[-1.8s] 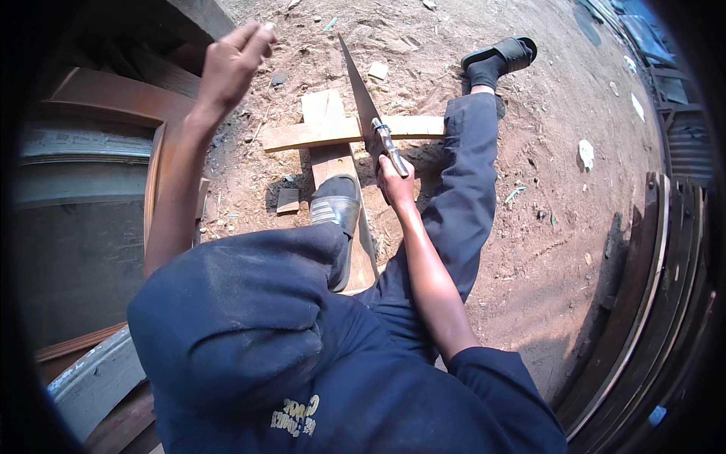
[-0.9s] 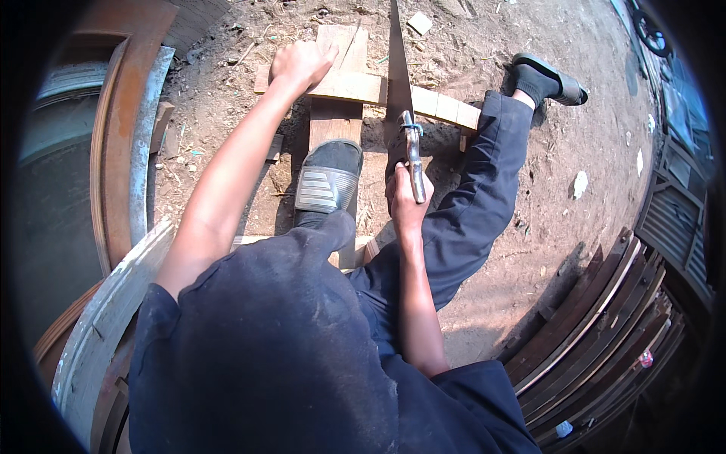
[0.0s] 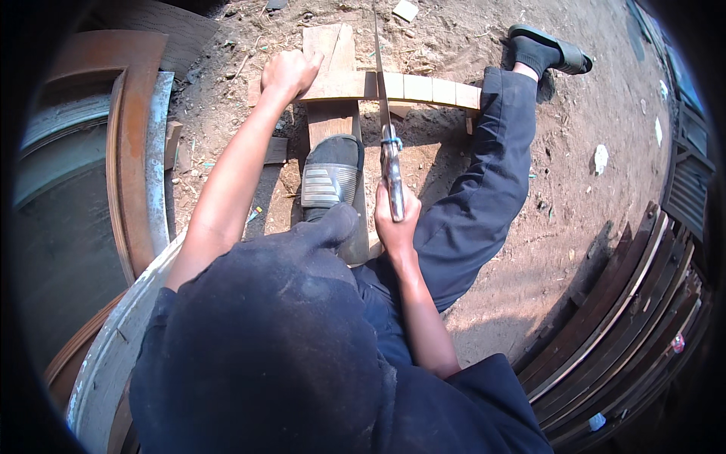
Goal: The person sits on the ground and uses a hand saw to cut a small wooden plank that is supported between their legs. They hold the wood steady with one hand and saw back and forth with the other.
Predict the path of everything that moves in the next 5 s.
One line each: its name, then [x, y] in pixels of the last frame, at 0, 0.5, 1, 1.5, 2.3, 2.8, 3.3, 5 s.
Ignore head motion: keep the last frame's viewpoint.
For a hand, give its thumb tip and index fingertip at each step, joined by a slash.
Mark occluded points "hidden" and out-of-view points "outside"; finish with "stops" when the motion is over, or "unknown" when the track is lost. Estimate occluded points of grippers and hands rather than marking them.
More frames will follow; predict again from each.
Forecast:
hand saw: [386, 117] [385, 131] [393, 109] [393, 93] [398, 117] [392, 84] [384, 89] [388, 113]
right hand: [381, 186]/[380, 193] [383, 201]/[380, 204] [392, 178]/[391, 191] [393, 157]/[393, 172] [400, 185]/[399, 196] [384, 139]/[383, 152] [377, 150]/[376, 159] [391, 186]/[392, 200]

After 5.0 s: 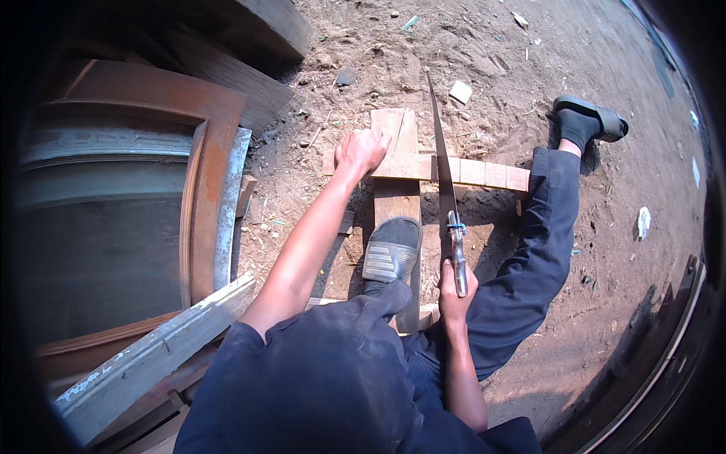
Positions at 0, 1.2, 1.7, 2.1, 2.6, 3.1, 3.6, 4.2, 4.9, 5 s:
hand saw: [449, 196] [448, 212] [451, 193] [447, 197] [446, 177] [440, 203] [445, 207] [448, 173] [445, 202] [450, 165]
curved wooden plank with saw cuts: [427, 167] [427, 161] [428, 159] [427, 160] [429, 157] [454, 150] [450, 155] [450, 156] [445, 158] [453, 159]
left hand: [387, 136]/[370, 146] [388, 134]/[372, 150] [389, 128]/[372, 147] [389, 126]/[371, 147] [387, 124]/[370, 138] [389, 124]/[373, 130] [431, 169]/[425, 134] [414, 171]/[417, 143] stops
right hand: [447, 263]/[447, 276] [441, 273]/[438, 282] [446, 254]/[444, 266] [444, 255]/[442, 264] [438, 240]/[437, 249] [433, 262]/[433, 269] [431, 263]/[430, 266] [438, 227]/[438, 235] [437, 259]/[434, 266] [440, 227]/[438, 236]

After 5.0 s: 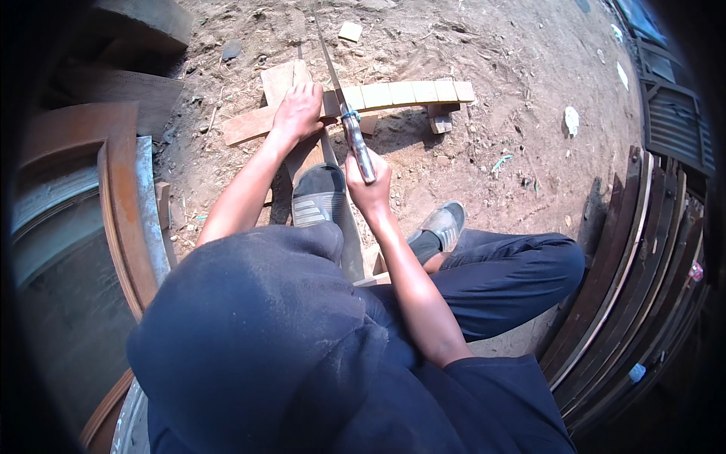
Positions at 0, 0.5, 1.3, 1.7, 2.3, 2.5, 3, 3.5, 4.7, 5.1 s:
hand saw: [344, 103] [347, 113] [342, 118] [353, 128] [377, 171] [366, 139] [381, 172] [379, 171] [378, 185] [384, 175]
right hand: [351, 167]/[352, 176] [354, 172]/[356, 182] [352, 176]/[353, 183] [362, 190]/[362, 200] [393, 233]/[396, 247] [384, 205]/[387, 219] [403, 237]/[406, 252] [402, 234]/[404, 248] [397, 250]/[397, 260] [407, 239]/[408, 251]

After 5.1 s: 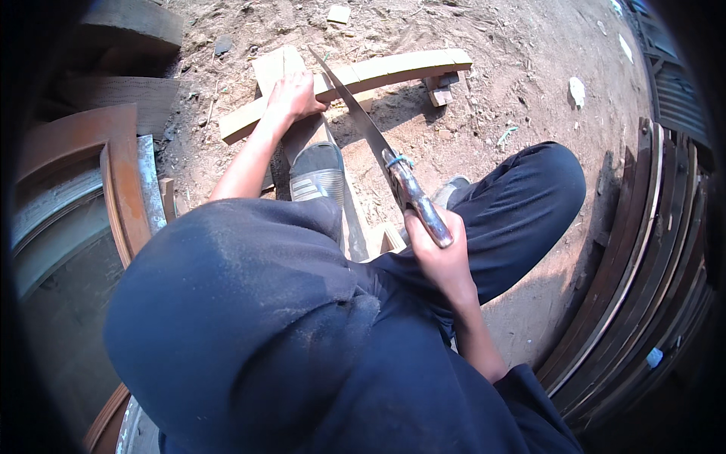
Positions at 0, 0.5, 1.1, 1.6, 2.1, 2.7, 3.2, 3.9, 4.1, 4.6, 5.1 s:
hand saw: [381, 145] [366, 115] [373, 132] [386, 148] [369, 120] [372, 134] [380, 148] [371, 128] [363, 112] [355, 91] [356, 104]
right hand: [408, 212]/[410, 225] [394, 178]/[401, 197] [398, 196]/[404, 212] [413, 207]/[414, 222] [395, 190]/[400, 206] [398, 199]/[403, 214] [408, 209]/[411, 225] [397, 187]/[399, 204] [394, 174]/[394, 191] [375, 148]/[378, 164] [382, 160]/[386, 175]

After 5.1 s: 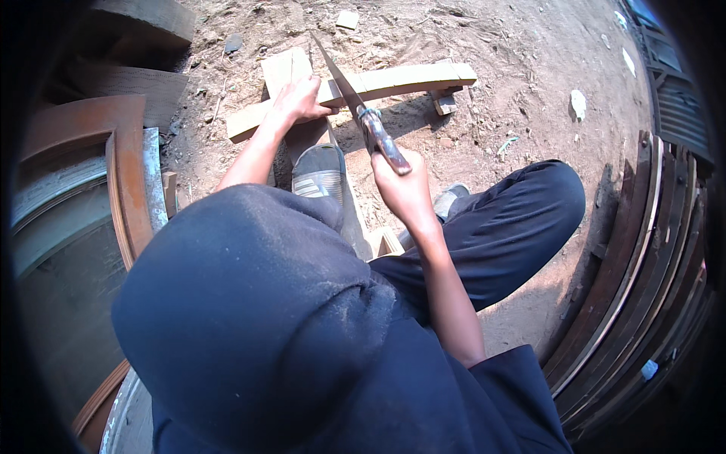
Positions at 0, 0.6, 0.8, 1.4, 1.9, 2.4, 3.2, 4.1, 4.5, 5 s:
hand saw: [358, 107] [370, 137] [356, 95] [375, 145] [367, 135] [419, 51] [401, 57] [416, 73] [408, 71] [416, 71]
curved wooden plank with saw cuts: [349, 87] [345, 87] [352, 84] [345, 88] [344, 87] [346, 90] [355, 94] [361, 88] [363, 89] [358, 74]
left hand: [331, 111]/[314, 88] [326, 109]/[313, 85] [325, 108]/[313, 83] [326, 109]/[311, 85] [328, 108]/[314, 85] [320, 111]/[298, 85] [281, 125]/[258, 109] [277, 141]/[262, 123] [272, 134]/[262, 113] [274, 125]/[249, 109]
right hand: [382, 162]/[386, 178] [392, 195]/[394, 209] [376, 152]/[380, 168] [395, 201]/[395, 215] [390, 193]/[391, 207] [419, 106]/[414, 115] [411, 107]/[409, 120] [419, 131]/[416, 143] [408, 126]/[405, 139] [416, 125]/[413, 140]

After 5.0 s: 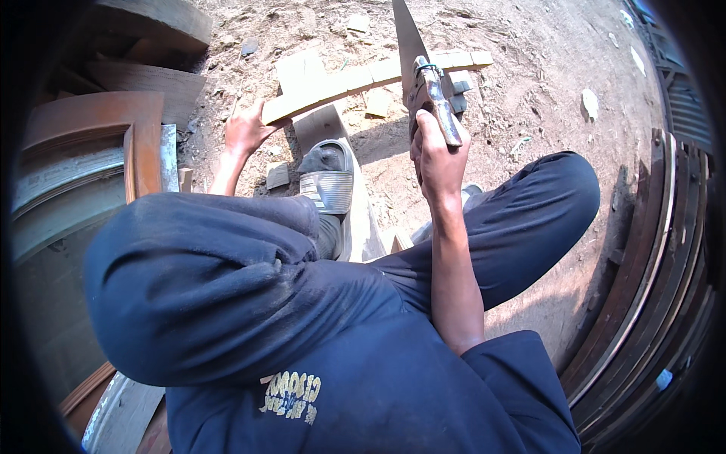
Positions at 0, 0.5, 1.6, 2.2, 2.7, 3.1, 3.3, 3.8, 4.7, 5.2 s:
hand saw: [419, 64] [399, 67] [335, 99] [334, 104] [333, 112] [338, 114] [337, 116] [342, 121] [342, 112] [340, 116]
curved wooden plank with saw cuts: [370, 75] [359, 78] [364, 83] [357, 83] stops
left hand: [288, 123]/[264, 107] [299, 117]/[275, 100] [306, 111]/[285, 94] [302, 117]/[316, 90] [296, 122]/[314, 93] [299, 118]/[317, 91] stops
right hand: [421, 116]/[419, 131] [409, 121]/[408, 134] [351, 155]/[354, 161] [344, 161]/[347, 163] [342, 171]/[345, 173] [348, 171]/[351, 179] [350, 172]/[352, 181] stops

